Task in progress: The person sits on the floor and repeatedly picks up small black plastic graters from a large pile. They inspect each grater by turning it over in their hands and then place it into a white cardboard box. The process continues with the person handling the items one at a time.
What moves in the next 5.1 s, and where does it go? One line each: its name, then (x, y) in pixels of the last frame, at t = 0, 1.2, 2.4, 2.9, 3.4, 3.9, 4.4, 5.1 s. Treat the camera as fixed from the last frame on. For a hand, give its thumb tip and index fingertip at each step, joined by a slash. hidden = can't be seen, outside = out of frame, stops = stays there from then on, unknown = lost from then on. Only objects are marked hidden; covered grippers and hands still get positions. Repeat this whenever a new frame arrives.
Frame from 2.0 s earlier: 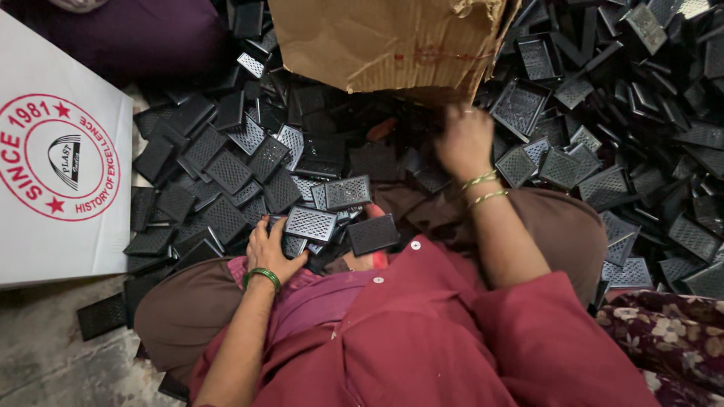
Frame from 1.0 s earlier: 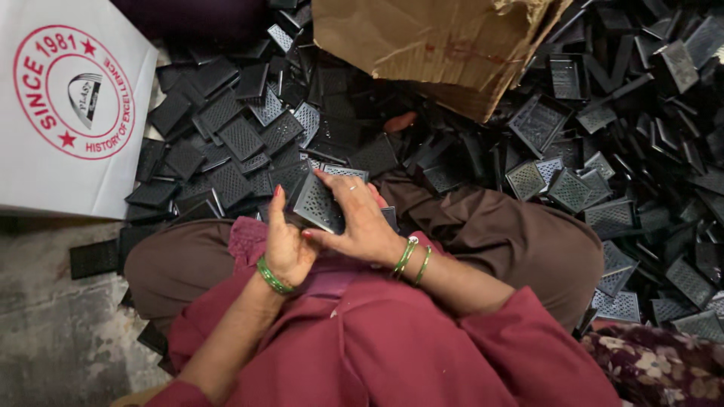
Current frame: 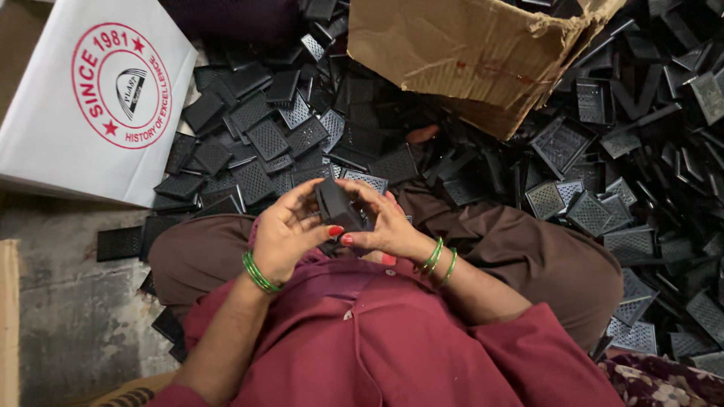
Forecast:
black perforated plastic grater: (338, 207) (339, 219) (344, 162) hidden hidden hidden hidden hidden
black perforated plastic grater: hidden hidden hidden hidden hidden (513, 158) (485, 150) (389, 257)
left hand: (332, 231)/(321, 181) (336, 254)/(325, 187) (298, 207)/(288, 203) (321, 235)/(309, 217) (317, 243)/(306, 226) (406, 220)/(404, 202) (442, 210)/(443, 195) (383, 185)/(376, 194)
right hand: (346, 244)/(337, 186) (341, 269)/(334, 192) (373, 180)/(371, 157) unknown

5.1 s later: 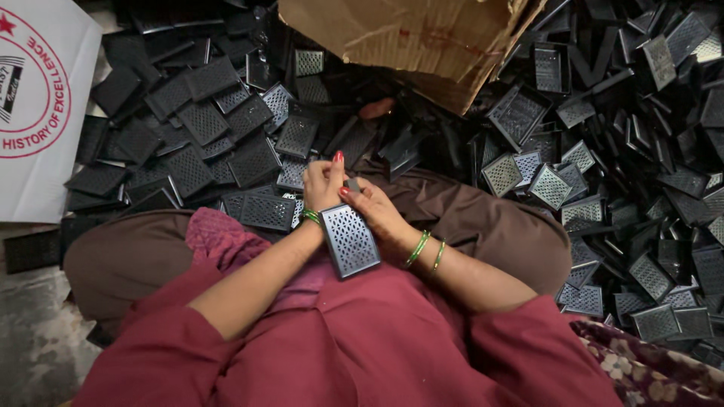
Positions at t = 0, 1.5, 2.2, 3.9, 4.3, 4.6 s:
black perforated plastic grater: (350, 240) (336, 220) (333, 205) hidden hidden hidden
black plastic grater: hidden hidden hidden (352, 217) (356, 213) (337, 184)
left hand: (340, 162)/(334, 172) (311, 205)/(315, 166) (324, 211)/(321, 166) (339, 232)/(340, 204) (350, 233)/(349, 198) (344, 208)/(331, 176)
right hand: (346, 194)/(337, 193) (334, 236)/(330, 184) (329, 232)/(340, 175) outside (405, 146)/(401, 139) (370, 159)/(382, 143)

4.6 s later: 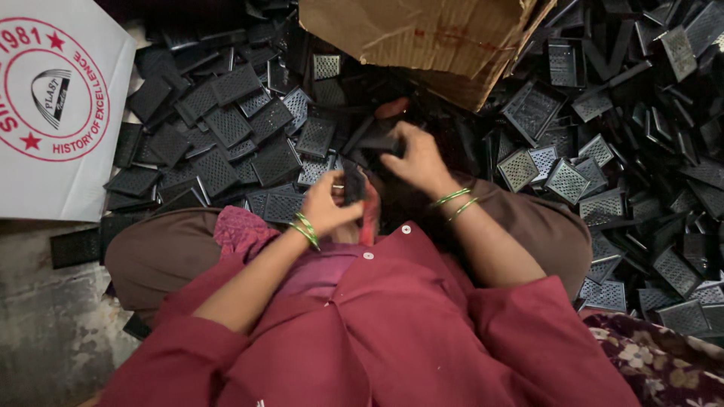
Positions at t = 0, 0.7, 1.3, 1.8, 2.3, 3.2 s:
black plastic grater: (353, 184) (336, 180) hidden hidden hidden hidden
black plastic grater: (380, 139) (344, 156) (342, 168) (314, 190) (307, 172) hidden
left hand: (360, 208)/(346, 177) (351, 200)/(333, 150) (346, 196)/(329, 155) (271, 144)/(283, 159) (272, 160)/(286, 169) (311, 173)/(312, 178)
right hand: (385, 160)/(396, 143) (349, 177)/(349, 134) (337, 207)/(336, 141) (328, 210)/(322, 176) (325, 201)/(327, 172) unknown

